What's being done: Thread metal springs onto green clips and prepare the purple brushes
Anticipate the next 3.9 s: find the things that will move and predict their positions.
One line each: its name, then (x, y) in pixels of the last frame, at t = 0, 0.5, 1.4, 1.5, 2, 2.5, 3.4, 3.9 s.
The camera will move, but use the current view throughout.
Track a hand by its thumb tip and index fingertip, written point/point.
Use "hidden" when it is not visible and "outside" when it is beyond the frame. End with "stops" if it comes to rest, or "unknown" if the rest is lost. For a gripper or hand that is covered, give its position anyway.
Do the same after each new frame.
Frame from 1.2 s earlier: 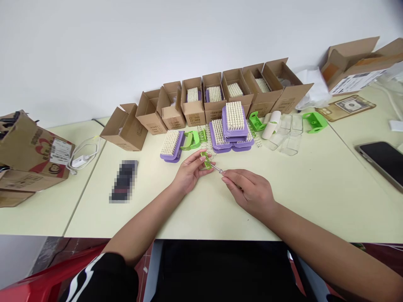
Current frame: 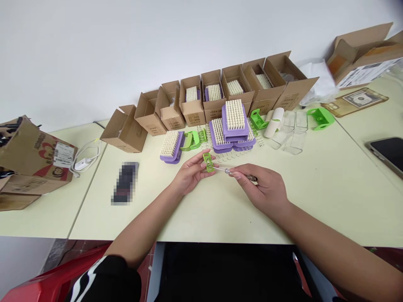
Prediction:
metal coil spring: (227, 156) (228, 159) (232, 161) (234, 163) (230, 157) (218, 158) (202, 158) (217, 174)
slim metal screwdriver: (236, 174) (234, 174) (235, 174) (234, 176) (227, 179) (232, 176) (239, 168) (239, 161)
right hand: (236, 175)/(231, 173) (234, 175)/(230, 173) (235, 175)/(232, 174) (233, 177)/(230, 176) (224, 184)/(222, 182) (231, 178)/(228, 176) (239, 169)/(236, 168) (241, 159)/(239, 159)

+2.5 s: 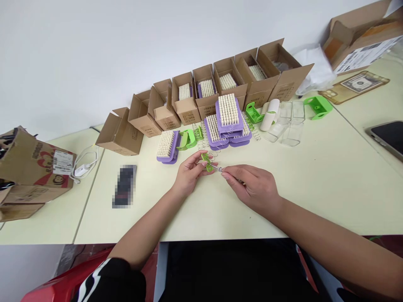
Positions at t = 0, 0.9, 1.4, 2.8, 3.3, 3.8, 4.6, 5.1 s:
small green plastic clip: (207, 163) (206, 160) (200, 159) (206, 170) (209, 172) (211, 172) (202, 166) (202, 165)
metal coil spring: (213, 156) (198, 157) (214, 172) (199, 203) (202, 202) (202, 201) (200, 190) (201, 190)
slim metal screwdriver: (227, 174) (233, 165) (233, 158) (221, 170) (221, 167) (220, 165) (219, 177) (219, 177)
left hand: (207, 163)/(207, 153) (205, 161)/(202, 154) (204, 161)/(202, 151) (209, 169)/(216, 173) (212, 172)/(215, 170) (211, 171)/(213, 170) (201, 163)/(203, 164) (200, 163)/(201, 161)
right hand: (226, 175)/(222, 174) (234, 166)/(230, 165) (236, 156)/(233, 156) (218, 176)/(216, 175) (219, 173)/(217, 171) (218, 170)/(217, 169) (218, 179)/(215, 176) (219, 180)/(215, 176)

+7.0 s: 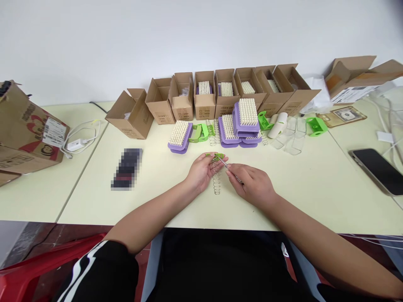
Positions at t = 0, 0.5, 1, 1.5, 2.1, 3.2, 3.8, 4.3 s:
metal coil spring: (217, 180) (218, 179) (216, 177) (217, 174) (223, 174) (224, 171) (228, 171) (222, 170)
slim metal screwdriver: (232, 171) (232, 171) (234, 170) (229, 170) (232, 165) (234, 167) (233, 160) (229, 166)
right hand: (230, 175)/(228, 174) (230, 175)/(228, 174) (232, 172)/(230, 170) (225, 174)/(223, 171) (230, 167)/(229, 163) (228, 168)/(222, 164) (228, 161)/(224, 160) (224, 168)/(219, 162)

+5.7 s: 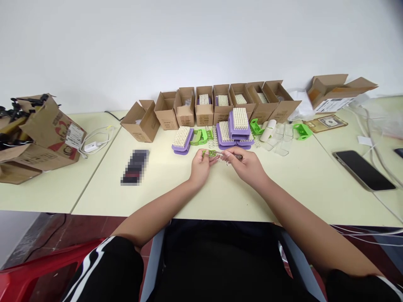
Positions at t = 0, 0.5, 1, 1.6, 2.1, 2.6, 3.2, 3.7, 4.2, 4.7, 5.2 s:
small green plastic clip: (211, 154) (212, 154) (211, 153) (210, 152) (219, 157) (222, 161) (220, 160) (215, 150) (217, 149) (216, 154) (216, 155)
metal coil spring: (223, 159) (226, 161) (219, 161) (218, 169) (212, 179) (218, 185) (211, 183) (210, 172) (217, 166) (218, 170) (221, 171)
slim metal screwdriver: (230, 154) (235, 153) (227, 162) (224, 163) (234, 156) (233, 151) (232, 156) (237, 160) (236, 156) (229, 163) (227, 165)
left hand: (210, 149)/(211, 153) (211, 149)/(212, 153) (210, 148)/(210, 151) (209, 149)/(208, 151) (219, 154)/(220, 152) (221, 160)/(224, 159) (219, 163)/(218, 160) (214, 149)/(213, 150) (215, 149)/(216, 148) (215, 153)/(221, 151) (215, 153)/(223, 151)
right hand: (227, 154)/(223, 155) (231, 150)/(227, 153) (225, 163)/(221, 159) (223, 166)/(218, 162) (228, 158)/(225, 153) (229, 161)/(225, 160) (225, 158)/(224, 160) (232, 164)/(228, 158) (232, 159)/(232, 155) (225, 165)/(224, 162) (223, 166)/(221, 163)

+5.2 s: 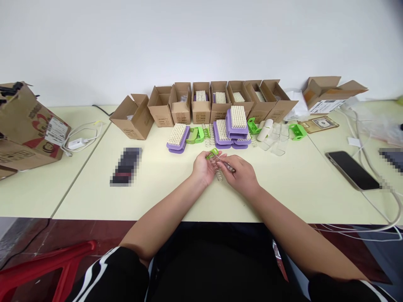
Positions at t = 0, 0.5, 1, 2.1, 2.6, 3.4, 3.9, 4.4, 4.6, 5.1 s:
small green plastic clip: (213, 154) (213, 153) (212, 152) (217, 154) (215, 153) (204, 158) (193, 155) (195, 154) (199, 155) (180, 127)
metal coil spring: (218, 171) (213, 171) (218, 165) (226, 170) (233, 186) (242, 178) (206, 140) (208, 137) stops
slim metal screwdriver: (225, 164) (219, 167) (227, 159) (240, 141) (239, 145) (233, 156) (230, 140) (227, 122) (246, 132) (275, 133)
left hand: (212, 152)/(220, 150) (211, 152)/(220, 150) (212, 152)/(211, 152) (218, 152)/(213, 154) (216, 150)/(214, 151) (203, 151)/(201, 160) (193, 149)/(191, 155) (194, 150)/(192, 154) (199, 151)/(197, 156) (184, 126)/(179, 128)
right hand: (220, 165)/(219, 162) (215, 167)/(214, 167) (221, 160)/(219, 159) (234, 137)/(235, 143) (235, 140)/(235, 145) (226, 160)/(228, 158) (210, 132)/(202, 134) (229, 123)/(215, 118) (247, 135)/(238, 130) (268, 131)/(262, 128)

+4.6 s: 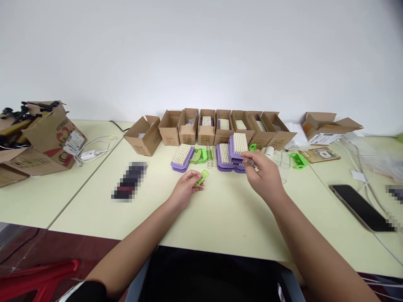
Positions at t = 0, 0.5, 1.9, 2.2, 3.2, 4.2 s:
small green plastic clip: (202, 177) (187, 148) (209, 153) stops
slim metal screwdriver: (248, 161) (275, 164) (261, 166) (259, 169) (233, 180) (227, 182)
left hand: (203, 174)/(201, 178) (191, 150)/(186, 151) (215, 158)/(211, 154) (212, 162)/(212, 163) (210, 166)/(215, 161) (209, 130)/(205, 128)
right hand: (249, 164)/(240, 158) (269, 162)/(263, 158) (260, 167)/(254, 163) (256, 171)/(249, 167) (230, 182)/(228, 171) (226, 183)/(224, 177)

